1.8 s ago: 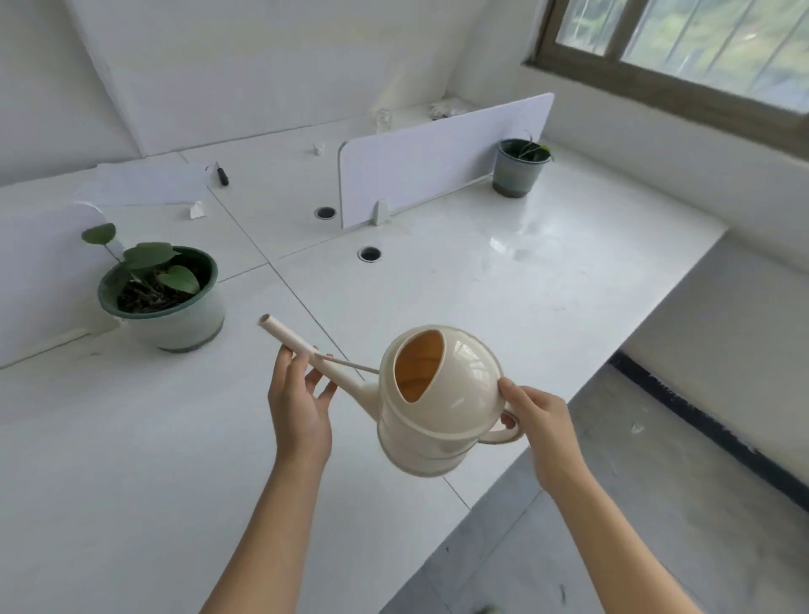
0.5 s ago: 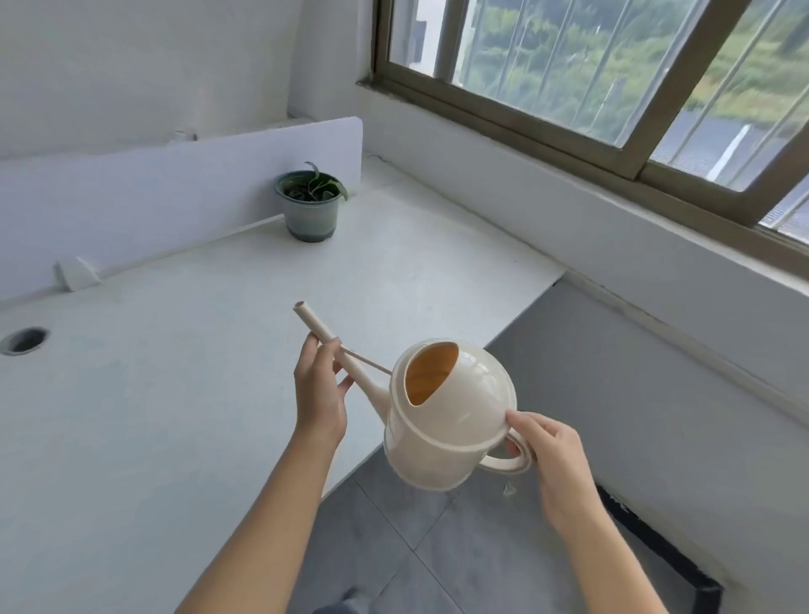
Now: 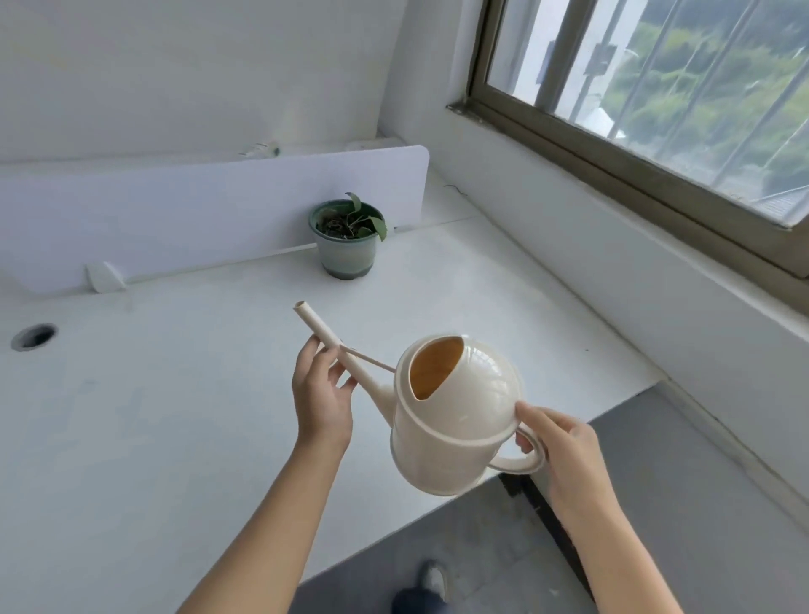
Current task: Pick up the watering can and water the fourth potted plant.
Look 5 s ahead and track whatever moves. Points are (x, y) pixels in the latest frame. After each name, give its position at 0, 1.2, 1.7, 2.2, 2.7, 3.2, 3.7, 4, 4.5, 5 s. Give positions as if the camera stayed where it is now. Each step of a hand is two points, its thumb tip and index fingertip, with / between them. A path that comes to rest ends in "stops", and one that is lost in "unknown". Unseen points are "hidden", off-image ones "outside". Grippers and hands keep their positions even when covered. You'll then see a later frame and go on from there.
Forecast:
cream watering can: (453, 413) (444, 296) (455, 294) (453, 287) (436, 283) (473, 318) (461, 343) (449, 346) stops
left hand: (335, 349)/(336, 328) (376, 241)/(382, 243) (389, 237)/(393, 237) (382, 235)/(389, 233) (362, 230)/(370, 230) (396, 262)/(399, 263) (382, 287)/(381, 273) (362, 295)/(360, 294) (318, 286)/(319, 280) (294, 234)/(293, 232)
right hand: (511, 403)/(498, 418) (476, 261)/(478, 269) (484, 267)/(483, 263) (476, 256)/(474, 247) (460, 251)/(456, 242) (505, 300)/(498, 286) (504, 340)/(492, 330) (494, 339)/(485, 333) (478, 291)/(470, 285) (409, 237)/(402, 224)

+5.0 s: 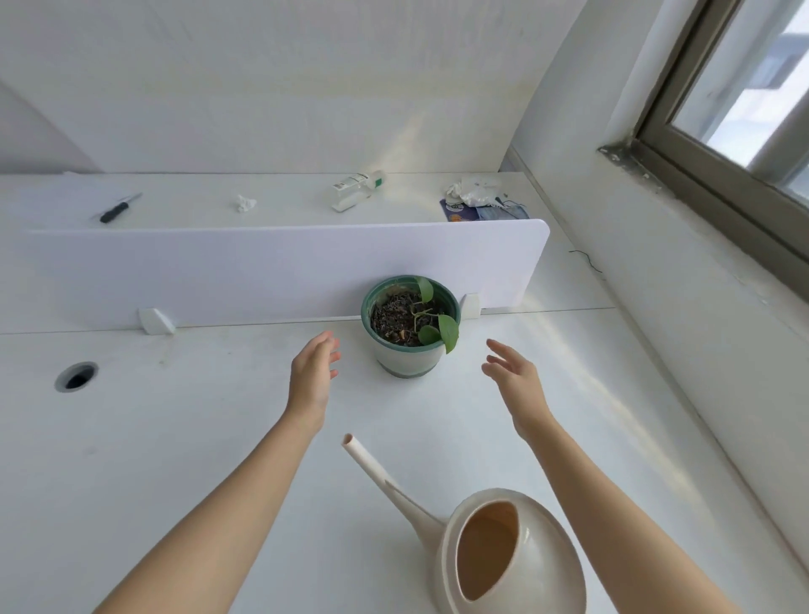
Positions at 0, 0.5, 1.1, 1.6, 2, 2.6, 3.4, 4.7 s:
cream watering can: (506, 557) (506, 557) (506, 557) (506, 557) (506, 557) (499, 557) outside hidden
left hand: (327, 337)/(332, 327) (360, 314)/(384, 307) (360, 316)/(383, 310) (331, 365)/(358, 366) (337, 462)/(364, 447) (388, 474)/(390, 455) (425, 469)/(438, 464) unknown
right hand: (485, 367)/(481, 339) (474, 314)/(465, 315) (478, 323)/(445, 322) (524, 341)/(498, 348) (587, 532)/(562, 542) (566, 592)/outside outside unknown

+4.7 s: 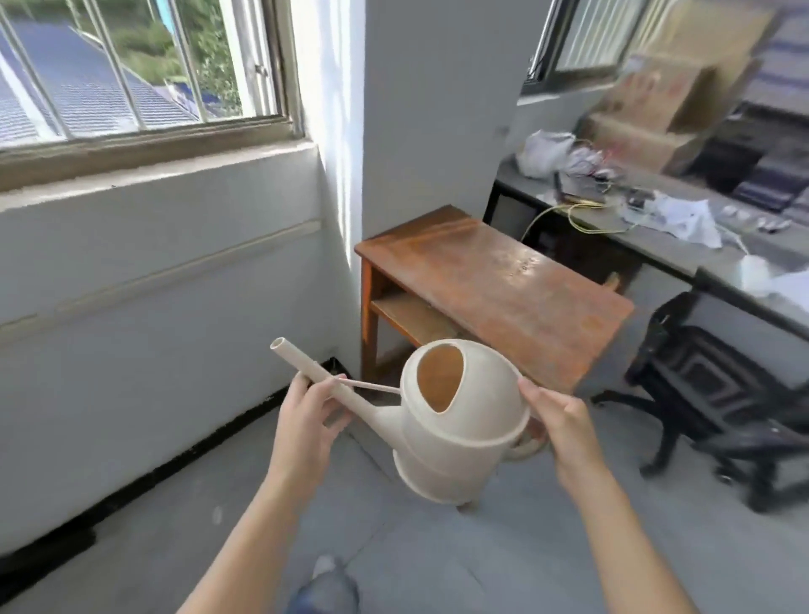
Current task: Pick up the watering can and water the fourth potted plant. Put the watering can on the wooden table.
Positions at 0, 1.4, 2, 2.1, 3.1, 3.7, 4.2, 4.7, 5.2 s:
cream watering can: (458, 418) (456, 219) (447, 215) (447, 215) hidden hidden hidden hidden hidden
left hand: (338, 383)/(342, 383) (414, 212)/(409, 211) (398, 219)/(387, 222) (389, 223)/(374, 225) outside unknown
right hand: (510, 378)/(502, 403) (474, 195)/(470, 207) (472, 184)/(466, 201) (470, 176)/(465, 188) outside unknown

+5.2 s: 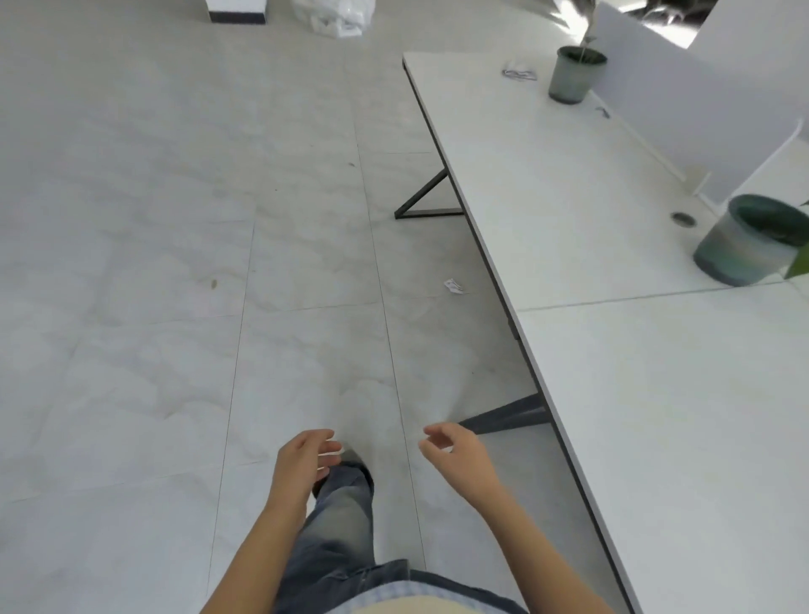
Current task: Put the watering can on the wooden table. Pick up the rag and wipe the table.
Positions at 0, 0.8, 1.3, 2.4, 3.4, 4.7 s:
white rag: (518, 72) (518, 72) (518, 72) (518, 72) (505, 67) (568, 112)
left hand: (325, 435)/(337, 434) (320, 169)/(326, 176) (356, 94)/(362, 98) (470, 56)/(474, 60) (480, 74)/(483, 79) (481, 74)/(483, 80)
right hand: (421, 439)/(422, 428) (372, 163)/(375, 167) (398, 101)/(401, 107) (491, 63)/(499, 68) (504, 71)/(508, 67) (554, 104)/(568, 113)

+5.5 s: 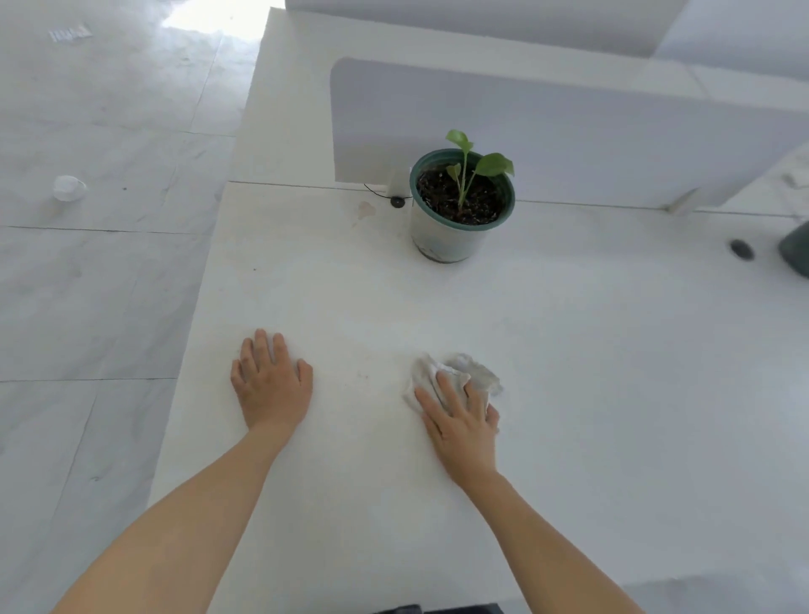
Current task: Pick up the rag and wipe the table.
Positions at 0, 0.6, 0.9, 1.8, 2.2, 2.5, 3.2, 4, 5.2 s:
white rag: (454, 382) (667, 507) outside outside outside outside outside outside outside
left hand: (296, 367)/(274, 340) (461, 425)/(444, 390) (659, 563)/(640, 517) outside outside outside outside/(774, 382) outside/(773, 374) outside/(766, 368)
right hand: (428, 416)/(421, 396) (649, 512)/(663, 492) outside outside outside outside outside outside/(808, 305) outside

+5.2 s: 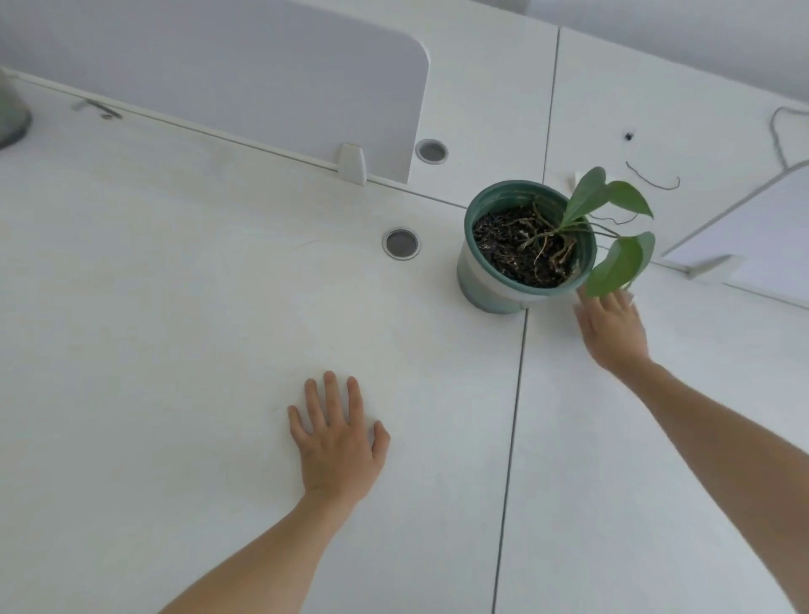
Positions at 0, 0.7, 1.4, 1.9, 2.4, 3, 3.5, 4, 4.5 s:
white rag: (619, 296) (537, 416) outside outside outside outside outside outside outside
left hand: (372, 426)/(345, 400) (373, 421)/(346, 377) outside outside outside outside outside outside outside
right hand: (573, 303)/(574, 282) (507, 450)/(498, 423) outside outside outside outside outside outside outside

